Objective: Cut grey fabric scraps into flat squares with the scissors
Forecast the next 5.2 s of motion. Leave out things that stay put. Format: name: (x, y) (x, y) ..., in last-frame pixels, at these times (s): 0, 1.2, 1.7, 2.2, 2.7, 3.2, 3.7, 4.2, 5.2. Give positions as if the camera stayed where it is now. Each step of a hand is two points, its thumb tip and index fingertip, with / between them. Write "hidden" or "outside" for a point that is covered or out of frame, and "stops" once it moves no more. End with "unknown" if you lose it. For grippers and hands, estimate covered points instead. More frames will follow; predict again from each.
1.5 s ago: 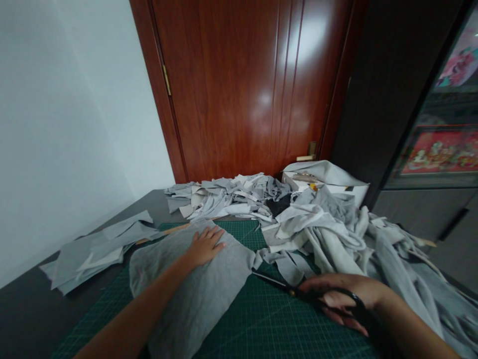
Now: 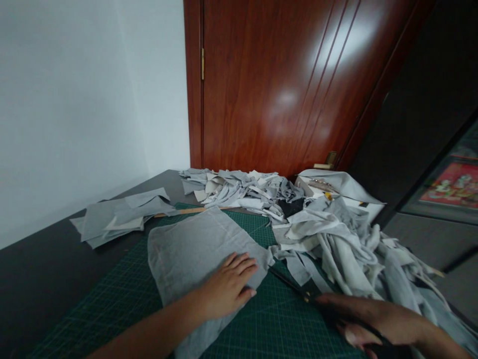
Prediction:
black-handled scissors: (323, 308) (303, 299) (302, 298) (303, 301) (302, 302) (302, 302) (303, 302) (293, 296) (284, 289)
left hand: (252, 292)/(261, 270) (253, 290)/(252, 296) (253, 291)/(251, 296) (252, 290)/(250, 296) (251, 290)/(250, 296) (256, 297)/(254, 290) stops
right hand: (346, 338)/(312, 304) (314, 315)/(293, 297) (307, 313)/(296, 305) (309, 317)/(298, 307) (309, 317)/(298, 309) (309, 317)/(298, 308) (310, 318)/(300, 308) (300, 301)/(288, 301) (289, 294)/(282, 295)

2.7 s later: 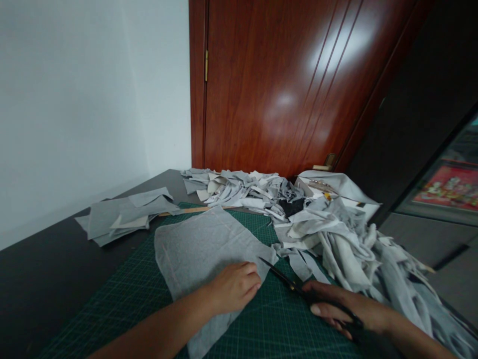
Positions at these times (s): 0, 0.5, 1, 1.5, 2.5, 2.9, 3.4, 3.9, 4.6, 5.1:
black-handled scissors: (306, 295) (306, 295) (307, 296) (298, 290) (289, 283) (288, 283) (288, 283) (283, 277) (278, 271) (278, 273)
right hand: (313, 308)/(302, 303) (314, 308)/(302, 302) (314, 309)/(303, 301) (306, 294)/(292, 295) (295, 288)/(286, 290) (294, 291)/(287, 290) (293, 291)/(287, 290) (287, 278)/(281, 286) (279, 272)/(281, 281) (280, 278)/(279, 282)

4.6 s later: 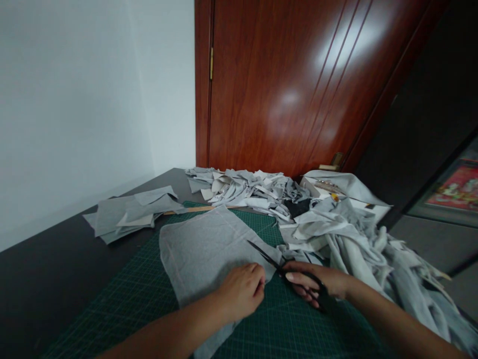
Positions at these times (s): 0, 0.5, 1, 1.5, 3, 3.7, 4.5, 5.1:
black-handled scissors: (284, 273) (284, 275) (285, 275) (278, 269) (277, 270) (271, 262) stops
right hand: (286, 275)/(287, 283) (287, 281)/(285, 284) (288, 278)/(285, 284) (280, 267)/(285, 279) (278, 270)/(281, 279) (270, 259)/(277, 271) (267, 260)/(276, 269) (267, 261)/(275, 271)

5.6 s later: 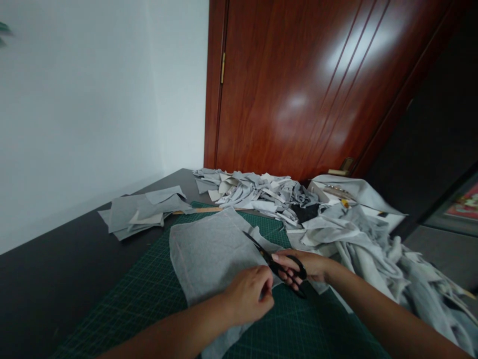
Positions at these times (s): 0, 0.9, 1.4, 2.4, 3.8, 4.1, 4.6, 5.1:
black-handled scissors: (274, 262) (271, 262) (270, 261) (264, 252) (280, 268) (286, 275) (298, 270) (298, 278)
large grey fabric piece: (221, 269) (221, 270) (221, 270) (220, 269) (228, 279) (237, 292) stops
narrow grey fabric strip: (267, 244) (267, 244) (267, 244) (267, 244) (267, 244) (267, 244) (277, 240) (271, 243)
left hand: (264, 296)/(270, 291) (265, 297)/(270, 293) (265, 298)/(270, 293) (266, 301)/(271, 296) (280, 325)/(287, 322) (276, 289)/(278, 291) (246, 257)/(242, 241) unknown
right hand: (271, 254)/(279, 271) (267, 253)/(276, 269) (266, 257)/(276, 268) (259, 243)/(268, 260) (278, 266)/(283, 275) (289, 274)/(290, 284) (297, 262)/(301, 280) (303, 278)/(304, 289)

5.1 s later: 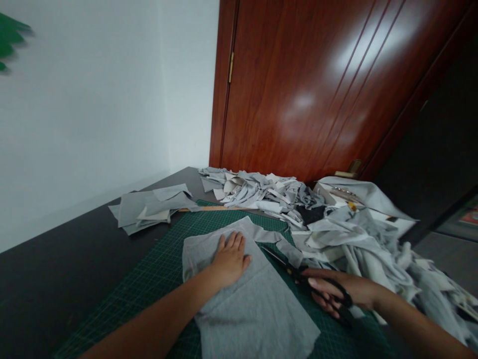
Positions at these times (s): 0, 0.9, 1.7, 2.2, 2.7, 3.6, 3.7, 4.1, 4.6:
black-handled scissors: (303, 279) (283, 266) (281, 266) (281, 265) (273, 255) stops
right hand: (310, 279)/(309, 290) (282, 262)/(285, 272) (279, 265)/(285, 273) (279, 261)/(288, 275) (271, 252)/(279, 265) stops

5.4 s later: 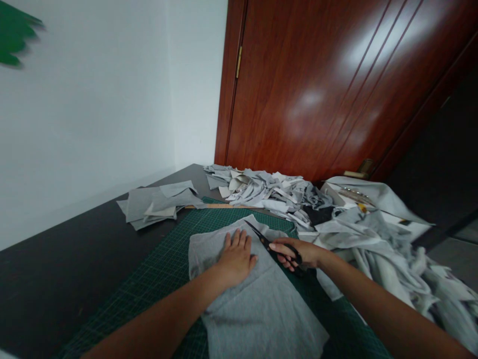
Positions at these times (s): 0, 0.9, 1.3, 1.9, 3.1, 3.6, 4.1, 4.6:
black-handled scissors: (274, 247) (271, 244) (270, 243) hidden (315, 245) stops
large grey fabric piece: (249, 291) (250, 290) (249, 292) (247, 294) (229, 230) (224, 240) (219, 248) (215, 244)
narrow grey fabric strip: (281, 234) (281, 234) (281, 234) hidden (298, 228) stops
right hand: (269, 244)/(277, 254) (263, 239)/(272, 253) (260, 239)/(271, 248) unknown

